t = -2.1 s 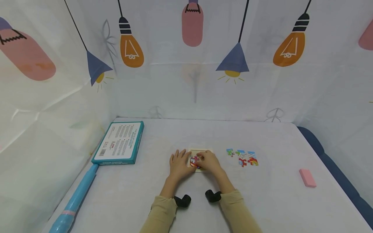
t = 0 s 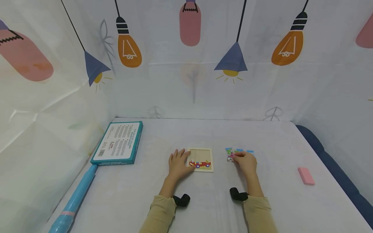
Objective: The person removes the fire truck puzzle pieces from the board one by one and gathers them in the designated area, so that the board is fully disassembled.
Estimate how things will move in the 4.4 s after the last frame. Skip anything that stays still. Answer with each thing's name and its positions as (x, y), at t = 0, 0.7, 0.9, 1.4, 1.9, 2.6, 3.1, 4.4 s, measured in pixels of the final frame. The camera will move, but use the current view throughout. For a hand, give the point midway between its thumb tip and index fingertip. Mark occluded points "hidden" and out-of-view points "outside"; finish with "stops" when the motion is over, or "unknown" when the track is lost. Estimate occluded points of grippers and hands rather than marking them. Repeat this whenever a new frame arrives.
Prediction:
puzzle piece with fire truck rear wheel: (207, 166) (207, 166) (207, 166) (207, 166) (207, 165) (211, 161) (224, 160) (255, 170)
right hand: (237, 158) (232, 155) (227, 154) (211, 163) (206, 167) (210, 161) (225, 157) (259, 170)

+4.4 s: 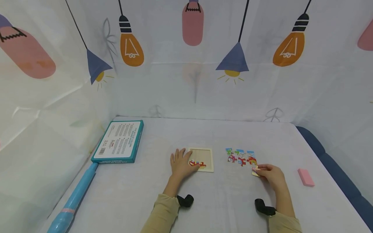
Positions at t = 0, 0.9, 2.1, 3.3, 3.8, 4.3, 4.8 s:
puzzle piece with fire truck front wheel: (201, 164) (201, 164) (201, 164) (199, 166) (199, 165) (200, 164) (216, 160)
right hand: (260, 171) (252, 159) (205, 162) (201, 169) (200, 168) (201, 165) (218, 163)

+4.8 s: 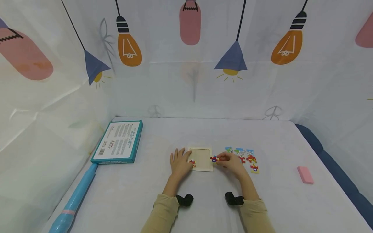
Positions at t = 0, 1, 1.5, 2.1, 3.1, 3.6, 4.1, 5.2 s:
puzzle piece with fire truck front wheel: (215, 159) (243, 168) (244, 168) (244, 168) (244, 168) (244, 168) (244, 168) hidden
puzzle piece with fire truck front bumper: (192, 163) (192, 163) (192, 163) (192, 163) (192, 163) (192, 163) (193, 162) (226, 163)
right hand: (218, 162) (250, 167) (250, 167) (230, 158) (200, 161) (191, 165) (192, 165) (228, 161)

